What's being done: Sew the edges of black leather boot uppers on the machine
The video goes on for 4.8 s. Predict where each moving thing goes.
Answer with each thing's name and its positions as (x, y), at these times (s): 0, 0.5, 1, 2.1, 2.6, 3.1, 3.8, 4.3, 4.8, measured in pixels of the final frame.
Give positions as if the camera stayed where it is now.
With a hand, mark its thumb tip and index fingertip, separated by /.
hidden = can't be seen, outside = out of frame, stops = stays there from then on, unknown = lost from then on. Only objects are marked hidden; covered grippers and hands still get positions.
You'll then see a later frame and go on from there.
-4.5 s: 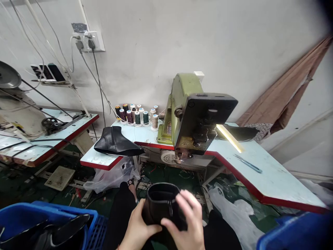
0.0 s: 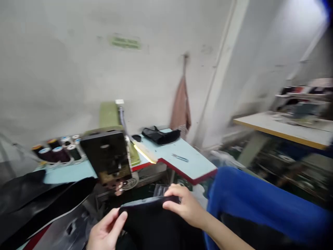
black leather boot upper: (153, 226) (145, 206) (136, 210) (107, 223) (114, 221) (101, 230) (101, 233) (102, 234) (109, 234)
right hand: (162, 202)/(164, 203) (156, 182)/(160, 185) (145, 181)/(146, 183) (119, 192)/(119, 187) unknown

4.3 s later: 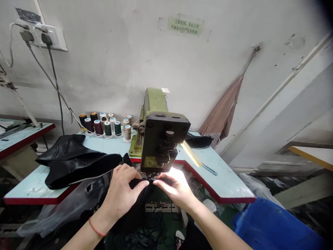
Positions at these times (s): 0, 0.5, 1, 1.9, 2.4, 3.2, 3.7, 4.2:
black leather boot upper: (133, 212) (139, 216) (139, 214) (151, 213) (147, 210) (134, 210) (149, 223) (150, 234)
left hand: (146, 180)/(139, 184) (147, 180)/(142, 185) (141, 181)/(136, 187) (147, 182)/(143, 186) (144, 181)/(139, 185) (124, 184)/(121, 186) (105, 220)/(120, 204) (98, 235)/(119, 214)
right hand: (154, 181)/(155, 179) (153, 181)/(154, 180) (154, 181)/(158, 183) (151, 180)/(152, 179) (158, 178)/(160, 177) (146, 185)/(148, 188) (120, 242)/(112, 246) outside

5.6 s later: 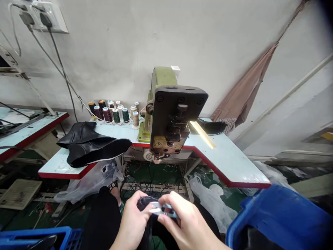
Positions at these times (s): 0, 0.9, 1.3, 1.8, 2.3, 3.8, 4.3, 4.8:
black leather boot upper: (151, 222) (144, 232) (146, 231) (164, 214) (148, 204) (134, 200) (123, 202) (111, 205)
blue-handled thread snips: (164, 210) (164, 208) (164, 201) (187, 182) (165, 225) (147, 225) (154, 197) (140, 199)
left hand: (155, 204)/(150, 205) (154, 216)/(152, 212) (153, 213)/(150, 211) unknown
right hand: (162, 218)/(159, 212) (161, 209)/(160, 207) (164, 201)/(164, 202) (175, 185)/(174, 188) (157, 226)/(154, 209) (148, 217)/(144, 221) (152, 196)/(150, 200) (135, 195)/(132, 195)

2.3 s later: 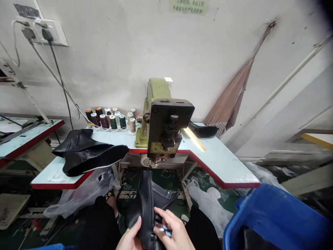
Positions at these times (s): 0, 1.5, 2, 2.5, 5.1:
black leather boot upper: (147, 208) (135, 204) (127, 206) (118, 209) hidden
blue-handled thread snips: (164, 230) (143, 235) (151, 205) (132, 207) outside
left hand: (141, 215)/(152, 217) (140, 223)/(142, 221) unknown
right hand: (156, 232)/(152, 215) (147, 224)/(143, 228) (150, 201)/(149, 206) (134, 201)/(130, 202) outside

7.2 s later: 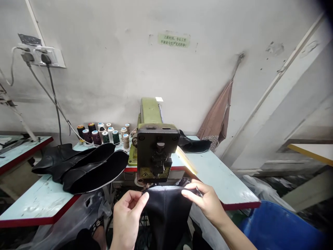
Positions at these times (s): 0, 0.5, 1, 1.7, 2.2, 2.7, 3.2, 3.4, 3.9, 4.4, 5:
black leather boot upper: (166, 215) (148, 220) (135, 223) (141, 220) (137, 229) (135, 226) (137, 226) (138, 229) (146, 224) (156, 224) (137, 226)
blue-handled thread snips: (198, 192) (179, 191) (165, 191) (171, 186) (163, 192) (164, 197) (161, 188) (159, 189) (165, 187) (171, 182) (161, 195)
left hand: (149, 193)/(144, 200) (125, 194)/(120, 195) (131, 188)/(127, 180) (135, 191)/(127, 198) (147, 194)/(141, 195) (142, 190)/(136, 194) (138, 190)/(132, 197) (145, 195)/(140, 196) (143, 193)/(138, 198) (144, 193)/(140, 197) (124, 192)/(121, 193)
right hand: (183, 190)/(186, 196) (164, 191)/(168, 194) (151, 190)/(157, 193) (161, 192)/(165, 192) (150, 192)/(152, 194) (154, 193)/(154, 194) (150, 192)/(159, 194) (150, 192)/(151, 193) (151, 191)/(159, 192) (158, 188)/(164, 189) (145, 194)/(155, 200)

